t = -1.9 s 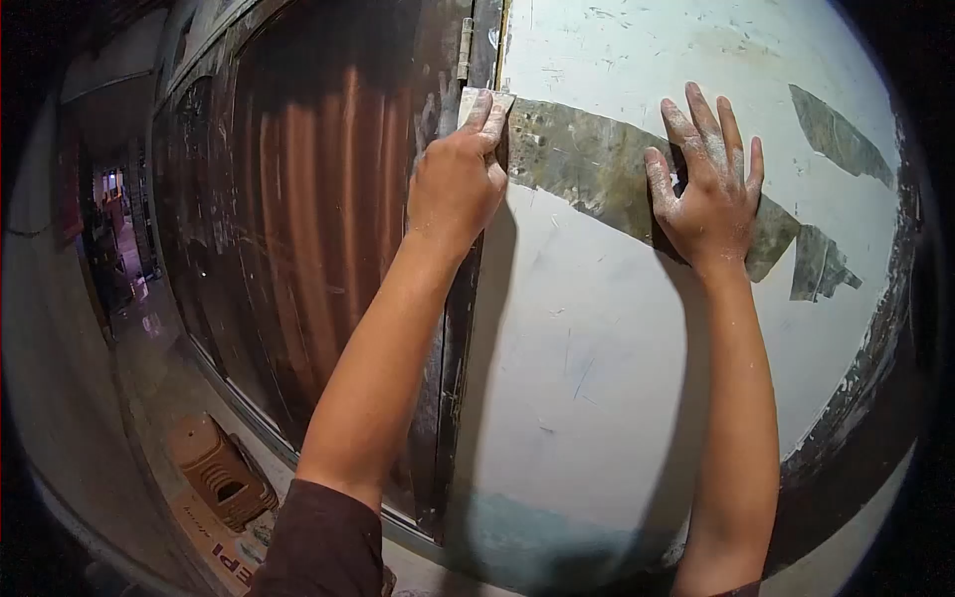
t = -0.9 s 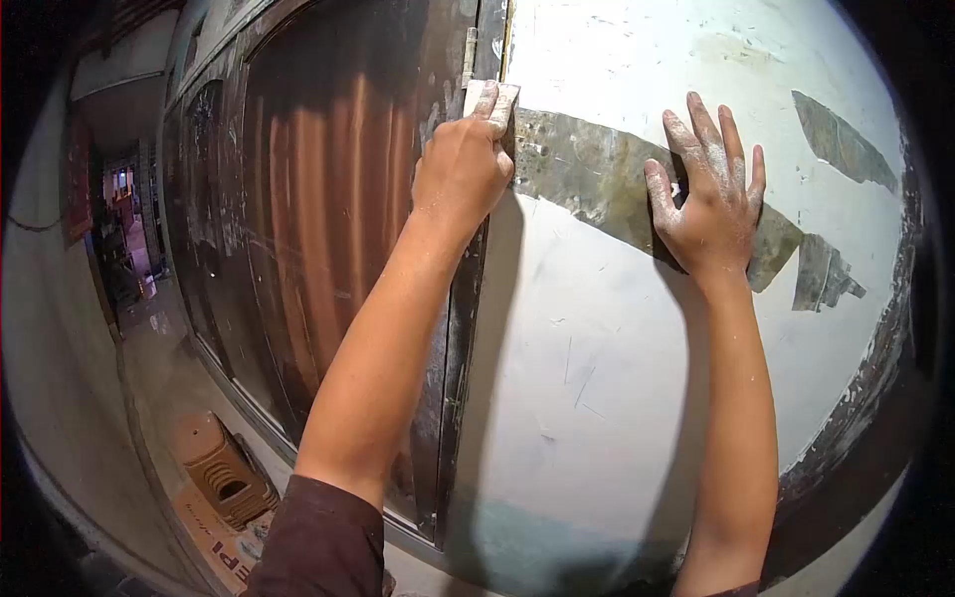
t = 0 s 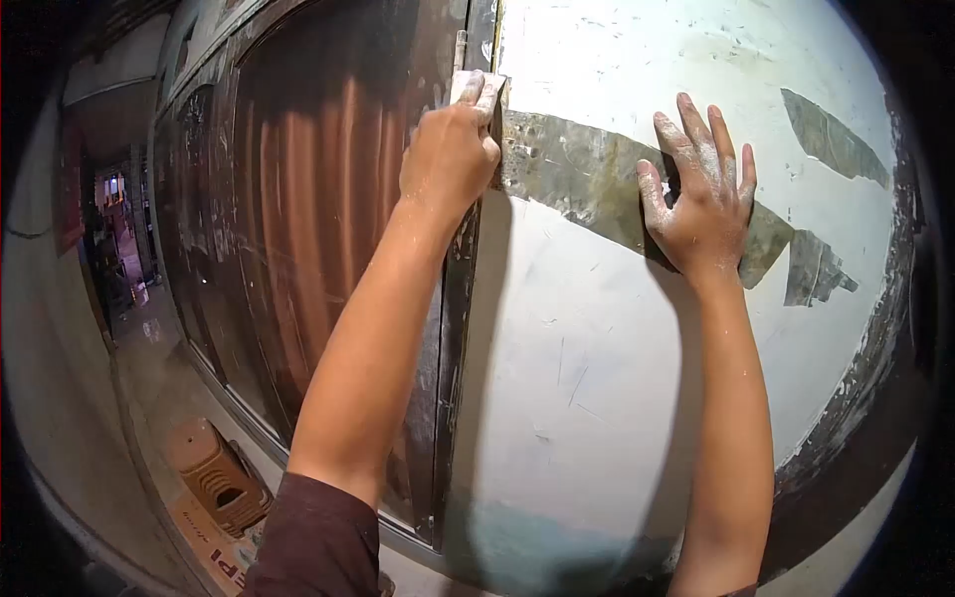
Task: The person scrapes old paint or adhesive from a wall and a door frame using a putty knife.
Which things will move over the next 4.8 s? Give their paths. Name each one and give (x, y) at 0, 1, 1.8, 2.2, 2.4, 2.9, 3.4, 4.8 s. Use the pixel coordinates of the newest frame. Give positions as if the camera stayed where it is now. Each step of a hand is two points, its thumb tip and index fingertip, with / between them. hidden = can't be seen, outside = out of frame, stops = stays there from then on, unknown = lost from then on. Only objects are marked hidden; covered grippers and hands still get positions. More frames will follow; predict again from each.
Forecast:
putty knife with yellow-tipped handle: (476, 103) (479, 96) (468, 96) (473, 87) (473, 86) (476, 82) (476, 74) (484, 23)
left hand: (475, 139)/(485, 126) (477, 126)/(490, 106) (470, 124)/(481, 104) (466, 122)/(484, 94) (465, 122)/(481, 94) (472, 117)/(485, 91) (475, 106)/(484, 88) (484, 56)/(492, 37)

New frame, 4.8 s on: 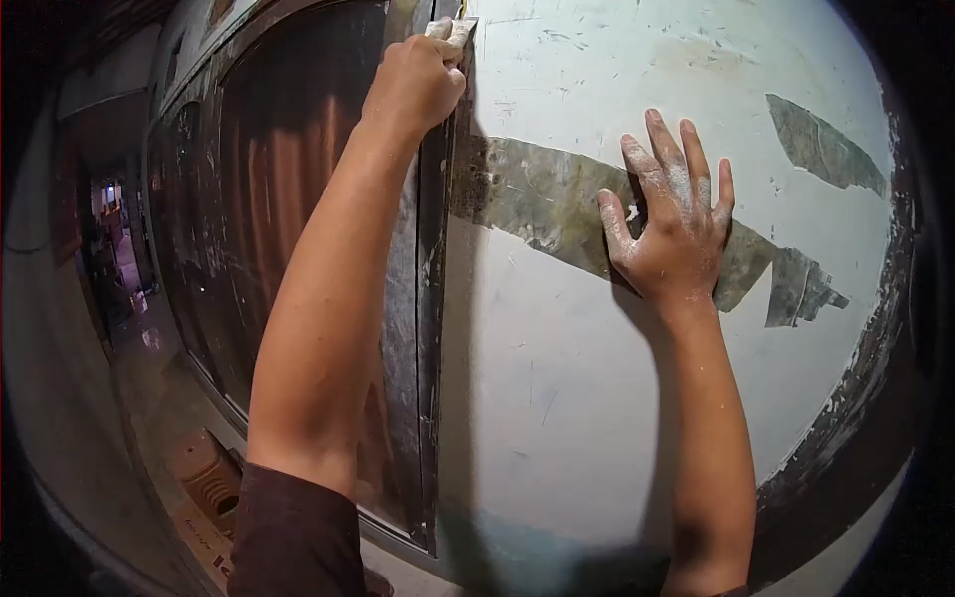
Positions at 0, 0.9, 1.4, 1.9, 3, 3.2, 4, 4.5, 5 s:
putty knife with yellow-tipped handle: (446, 42) (438, 122) (441, 100) (449, 58) (441, 159) (443, 156) (444, 115) (446, 92) (452, 61)
left hand: (447, 76)/(456, 55) (437, 152)/(453, 130) (442, 135)/(450, 111) (456, 94)/(458, 72) (439, 196)/(452, 184) (439, 199)/(450, 185) (446, 155)/(456, 131) (441, 136)/(446, 115) (457, 99)/(459, 82)
right hand: (616, 194)/(625, 143) (613, 195)/(624, 146) (613, 195)/(626, 146) (612, 197)/(626, 146) (604, 191)/(609, 119) (607, 190)/(611, 122) stops

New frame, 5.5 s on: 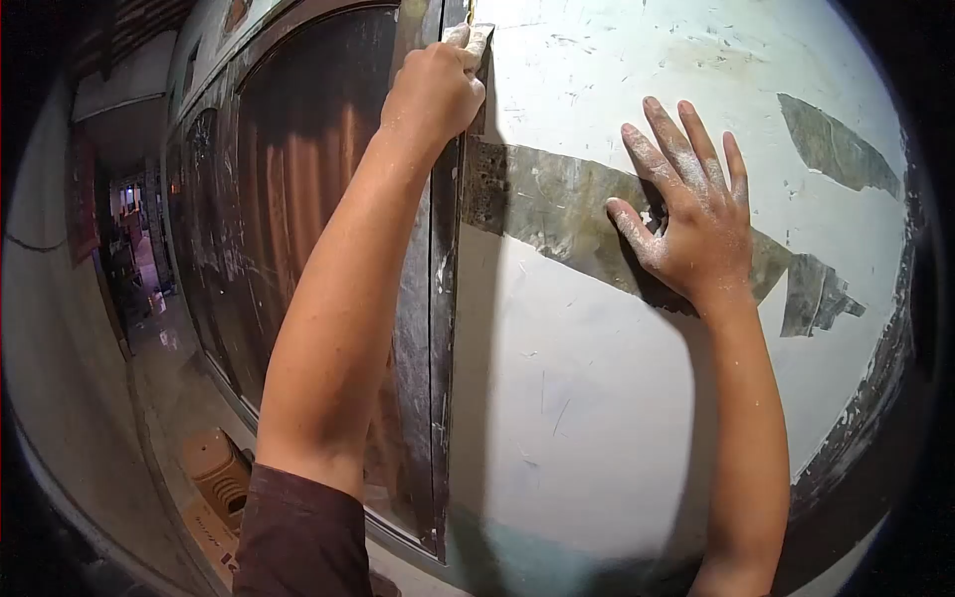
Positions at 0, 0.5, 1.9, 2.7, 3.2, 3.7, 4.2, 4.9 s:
putty knife with yellow-tipped handle: (464, 49) (456, 176) (459, 126) (461, 84) (466, 51) (451, 107) (460, 180) (462, 150)
left hand: (466, 79)/(475, 68) (447, 225)/(471, 179) (463, 160)/(472, 143) (466, 116)/(466, 105) (469, 86)/(472, 70) (445, 137)/(461, 106) (457, 226)/(477, 173) (456, 195)/(472, 158)

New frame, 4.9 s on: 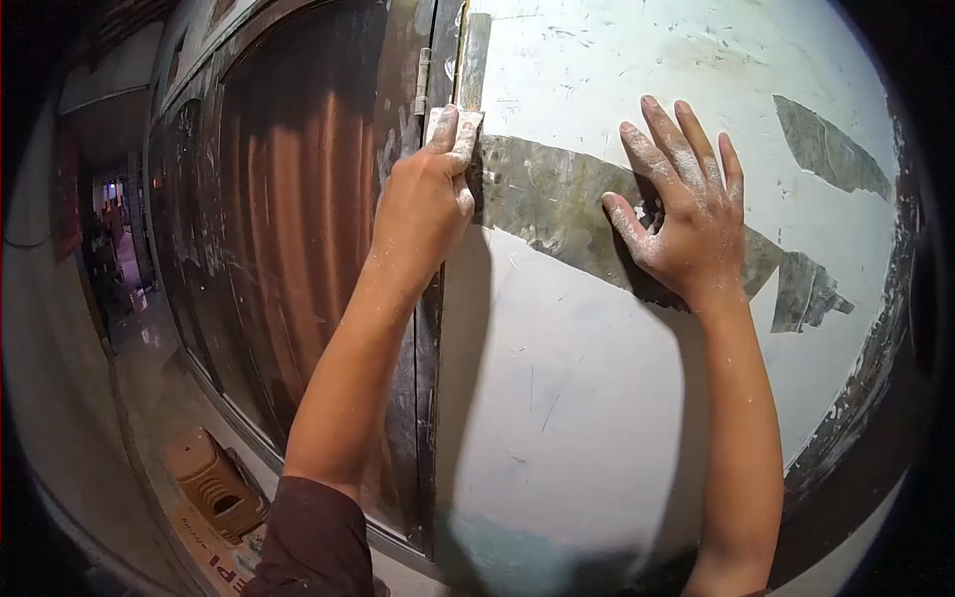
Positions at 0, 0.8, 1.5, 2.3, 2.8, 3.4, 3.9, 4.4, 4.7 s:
putty knife with yellow-tipped handle: (452, 142) (455, 103) (462, 51) (444, 134) (455, 161) (457, 130) (461, 100) (468, 49) (468, 37)
left hand: (445, 188)/(462, 150) (452, 145)/(465, 119) (467, 85)/(472, 66) (443, 166)/(457, 138) (453, 203)/(473, 148) (460, 163)/(470, 143) (469, 142)/(467, 126) (476, 87)/(474, 71) (476, 71)/(475, 53)

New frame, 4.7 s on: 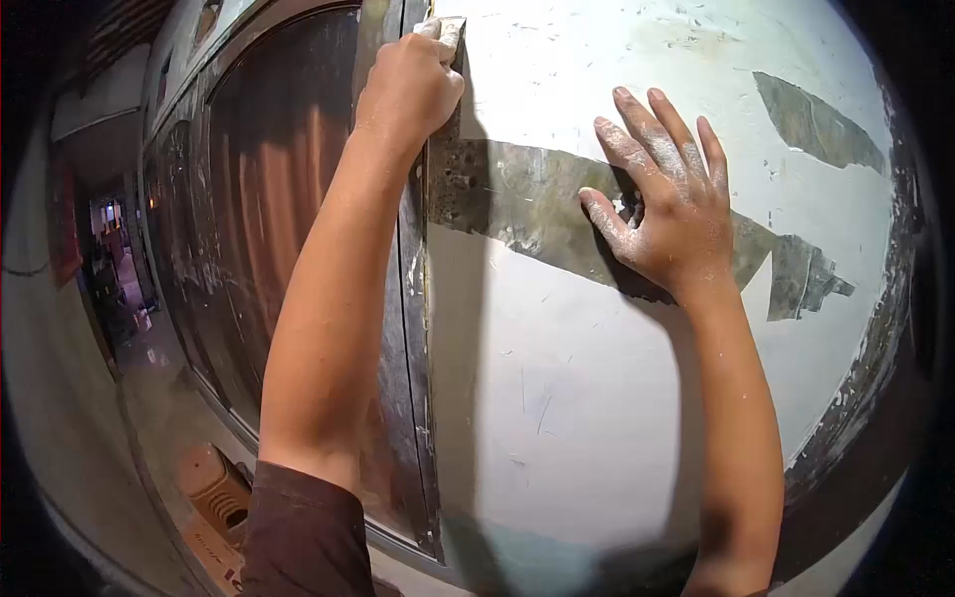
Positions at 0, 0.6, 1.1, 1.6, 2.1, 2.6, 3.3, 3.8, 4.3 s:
putty knife with yellow-tipped handle: (436, 42) (426, 172) (433, 165) (434, 141) (435, 130) (431, 169) (435, 162) (439, 173) (444, 180)
left hand: (445, 75)/(445, 57) (426, 214)/(444, 154) (433, 212)/(447, 166) (443, 190)/(451, 163) (434, 180)/(442, 154) (430, 211)/(447, 180) (436, 206)/(445, 184) (442, 210)/(451, 195) (450, 218)/(456, 198)

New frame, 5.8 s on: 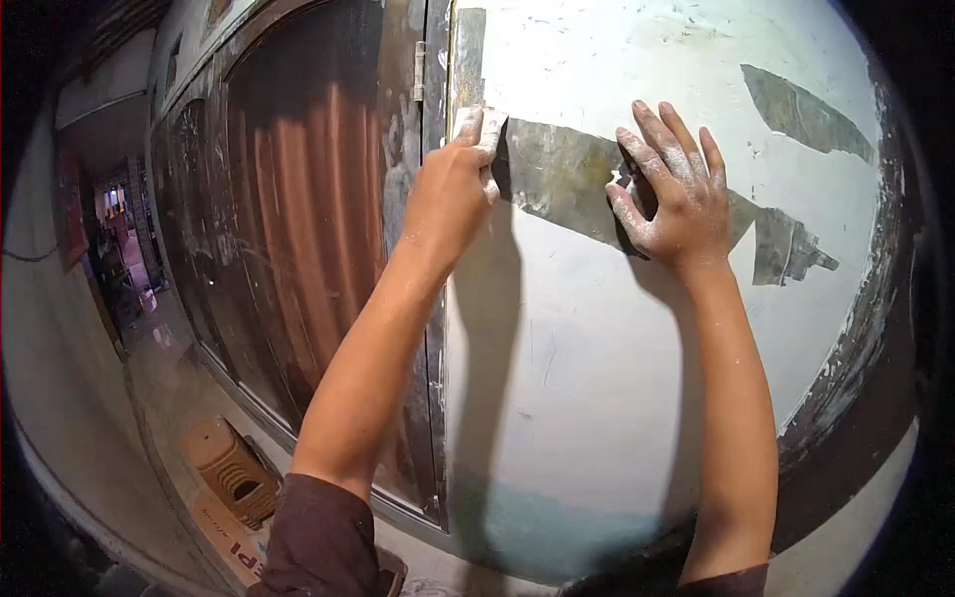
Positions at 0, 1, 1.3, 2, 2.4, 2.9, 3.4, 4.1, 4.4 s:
putty knife with yellow-tipped handle: (476, 139) (497, 148) (498, 145) (514, 154) (615, 177) (756, 223) (778, 253) stops
left hand: (485, 176)/(490, 159) (498, 189)/(504, 171) (499, 194)/(507, 174) (527, 167)/(518, 124) (590, 116)/(565, 104) (621, 188)/(619, 166) (612, 195)/(590, 126) (621, 199)/(597, 131) (622, 198)/(597, 129)
right hand: (621, 184)/(622, 135) (622, 186)/(623, 138) (622, 187)/(625, 139) (636, 183)/(629, 142) (610, 175)/(634, 139) (754, 248)/(759, 204) (769, 278)/(767, 271) (766, 272)/(760, 261) (767, 268)/(766, 249)

